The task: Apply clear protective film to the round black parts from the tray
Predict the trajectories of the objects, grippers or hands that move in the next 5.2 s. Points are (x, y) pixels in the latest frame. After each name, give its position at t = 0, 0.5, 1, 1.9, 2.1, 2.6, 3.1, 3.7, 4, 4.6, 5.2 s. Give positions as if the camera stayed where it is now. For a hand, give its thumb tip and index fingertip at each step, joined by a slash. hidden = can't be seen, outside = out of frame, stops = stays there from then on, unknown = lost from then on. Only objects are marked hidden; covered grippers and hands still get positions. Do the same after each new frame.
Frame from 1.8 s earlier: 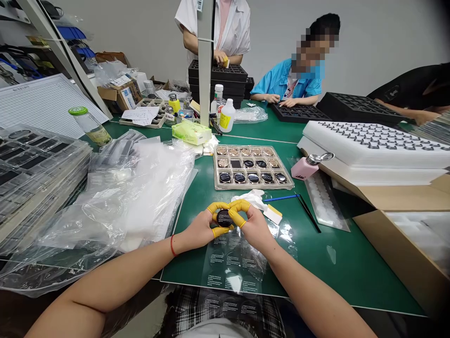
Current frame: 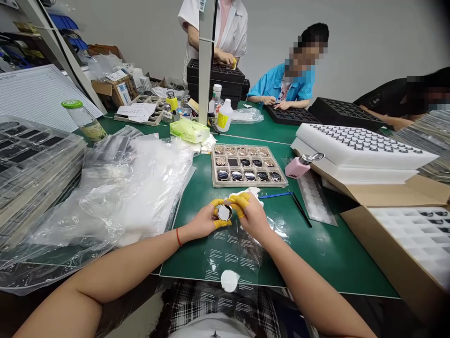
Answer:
round black part with rose-gold back: (224, 212) (224, 212) (223, 213) (221, 213) (221, 212) (224, 210) (226, 186) (230, 174) (232, 169) (235, 160) (235, 160)
round black part with rose-gold back: (221, 161) (221, 161) (221, 161) (221, 161) (221, 161) (221, 161) (221, 161) (221, 161) (225, 154) (224, 208) (225, 210)
left hand: (233, 223)/(231, 205) (231, 224)/(230, 207) (232, 224)/(229, 206) (229, 223)/(229, 206) (230, 221)/(227, 207) (232, 223)/(228, 205) (228, 213)/(222, 192) (228, 211)/(229, 206) (225, 204)/(223, 197) (234, 219)/(231, 198) (234, 221)/(228, 201)
right hand: (234, 205)/(226, 202) (234, 223)/(226, 226) (239, 214)/(234, 211) (234, 215)/(226, 211) (235, 211)/(228, 209) (261, 200)/(259, 191) (231, 182)/(229, 173) (218, 162)/(223, 159) (225, 163)/(223, 159) (231, 208)/(226, 203) (252, 211)/(248, 208)

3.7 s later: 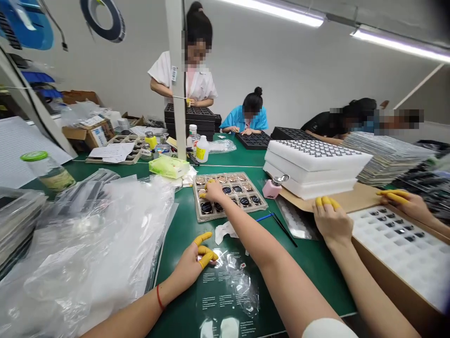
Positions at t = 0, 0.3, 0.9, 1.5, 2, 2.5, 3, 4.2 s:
round black part with rose-gold back: (214, 207) (215, 201) (216, 192) stops
round black part with rose-gold back: (202, 192) (206, 188) (212, 249) (213, 251) (213, 257) (208, 250) (204, 245) (209, 249)
small white wiping cloth: hidden hidden (241, 223) (241, 223) (234, 225) (218, 255) (206, 259) (225, 239)
left hand: (216, 251)/(217, 244) (212, 244)/(209, 234) (223, 260)/(217, 234) (223, 263)/(215, 239) (224, 270)/(217, 246) (223, 263)/(212, 239) (218, 263)/(208, 237) (220, 262)/(212, 239)
right hand: (201, 195)/(206, 191) (207, 197)/(206, 193) (219, 246)/(213, 242) (240, 244)/(236, 242) (230, 225)/(230, 220) (214, 247)/(210, 242) (206, 257)/(203, 252) (223, 237)/(218, 237)

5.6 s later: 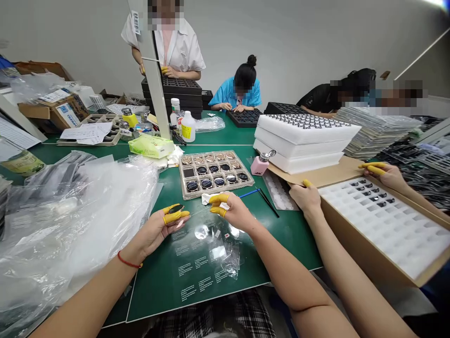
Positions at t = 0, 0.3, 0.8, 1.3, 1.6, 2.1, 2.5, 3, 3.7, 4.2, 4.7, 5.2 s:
round black part with rose-gold back: (176, 210) (176, 209) (182, 212) (195, 225) (196, 227) (194, 228) (195, 228) (195, 229) (181, 218) (196, 230) (191, 228) (185, 227)
small white wiping cloth: (207, 198) (207, 198) (207, 198) (207, 198) (207, 198) (207, 198) (207, 198) (207, 198) (238, 209) (239, 214) (200, 246) hidden
left hand: (183, 213)/(183, 206) (183, 214)/(183, 206) (194, 221)/(185, 205) (203, 234)/(197, 215) (202, 237)/(200, 217) (201, 239)/(200, 217) (202, 238)/(200, 218) (203, 238)/(201, 218) (190, 229)/(184, 207) (202, 241)/(199, 220) (195, 238)/(195, 220) (185, 234)/(192, 220)
right hand: (212, 209)/(209, 204) (210, 209)/(210, 209) (215, 202)/(217, 204) (209, 208)/(210, 212) (198, 217)/(200, 220) (197, 221)/(199, 223) (198, 220)/(199, 222) (197, 219)/(199, 223) (235, 214)/(235, 206) (238, 217)/(243, 213) (190, 242)/(192, 236) (184, 243)/(187, 238)

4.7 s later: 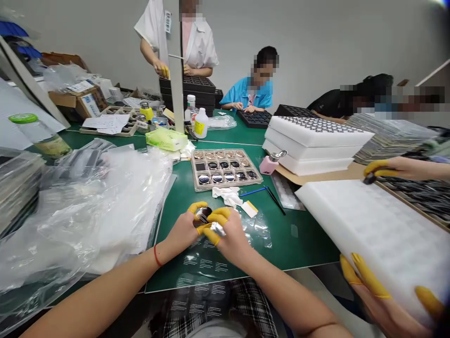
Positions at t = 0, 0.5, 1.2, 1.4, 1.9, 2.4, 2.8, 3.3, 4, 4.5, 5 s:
small white wiping cloth: (217, 228) hidden hidden hidden (232, 193) stops
left hand: (208, 225)/(207, 209) (197, 221)/(203, 210) (214, 223)/(207, 206) (213, 224)/(206, 204) (210, 221)/(205, 205) (213, 223)/(210, 206) stops
right hand: (205, 227)/(206, 221) (197, 229)/(200, 225) (219, 211)/(215, 212) (208, 222)/(207, 218) (213, 203)/(212, 201) (212, 207)/(214, 211) stops

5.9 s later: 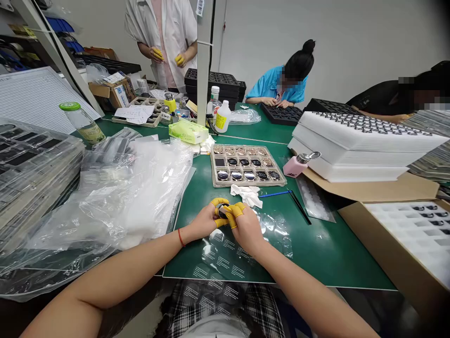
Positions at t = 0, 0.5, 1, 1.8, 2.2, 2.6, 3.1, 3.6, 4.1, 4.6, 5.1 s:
round black part with rose-gold back: (223, 210) (224, 210) (225, 211) (225, 210) (224, 211) (225, 210) (225, 210) (225, 210) (225, 210) (226, 210) (220, 161)
left hand: (233, 221)/(230, 205) (235, 220)/(231, 204) (233, 222)/(230, 205) (234, 221)/(230, 206) (232, 221)/(232, 205) (234, 221)/(231, 205) (233, 221)/(230, 205) (232, 222)/(232, 207) (233, 221)/(231, 203) (235, 223)/(232, 205) (225, 203)/(224, 193)
right hand: (230, 213)/(226, 214) (236, 206)/(226, 203) (236, 221)/(228, 220) (233, 222)/(227, 218) (237, 213)/(229, 211) (240, 205)/(233, 203) (234, 220)/(226, 215) (234, 217)/(227, 213) (235, 203)/(228, 202) (252, 206)/(249, 198) (224, 154)/(222, 154)

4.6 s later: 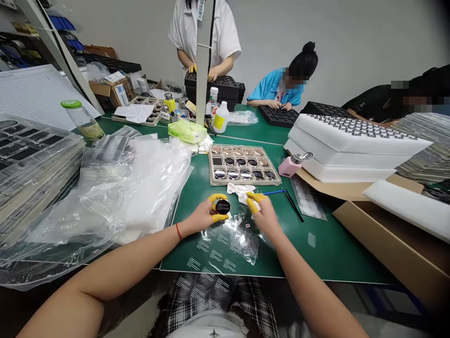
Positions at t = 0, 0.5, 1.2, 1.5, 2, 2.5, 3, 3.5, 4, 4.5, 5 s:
round black part with rose-gold back: (222, 207) (218, 160) stops
round black part with rose-gold back: (217, 150) (217, 150) (213, 164) (223, 205) (225, 213) (222, 208) (216, 207) (220, 208) (220, 201) (210, 192) (204, 186)
small white wiping cloth: (248, 191) (248, 191) (248, 191) (248, 191) (248, 191) (236, 189) (213, 211) (217, 200) (229, 186) (248, 194) (249, 187)
clear film sheet with white printed labels: (214, 262) (214, 262) (214, 262) (214, 262) (214, 262) (214, 262) (214, 262) (214, 262) (214, 262) (220, 225) (224, 216)
left hand: (230, 218)/(227, 201) (221, 200)/(221, 191) (215, 189)/(214, 183) (231, 213)/(230, 193) (232, 223)/(232, 204) (230, 219)/(226, 202) (227, 216)/(225, 200) (227, 214)/(226, 199) (226, 209)/(220, 194) (218, 199)/(211, 184) (212, 195)/(204, 178)
right hand: (247, 203)/(245, 196) (221, 154)/(219, 153) (212, 168)/(209, 164) (232, 207)/(225, 205) (253, 212)/(249, 209) (237, 191)/(237, 186) (223, 207)/(217, 206) (223, 205)/(216, 204) (232, 190)/(230, 187) (241, 193)/(239, 185) unknown

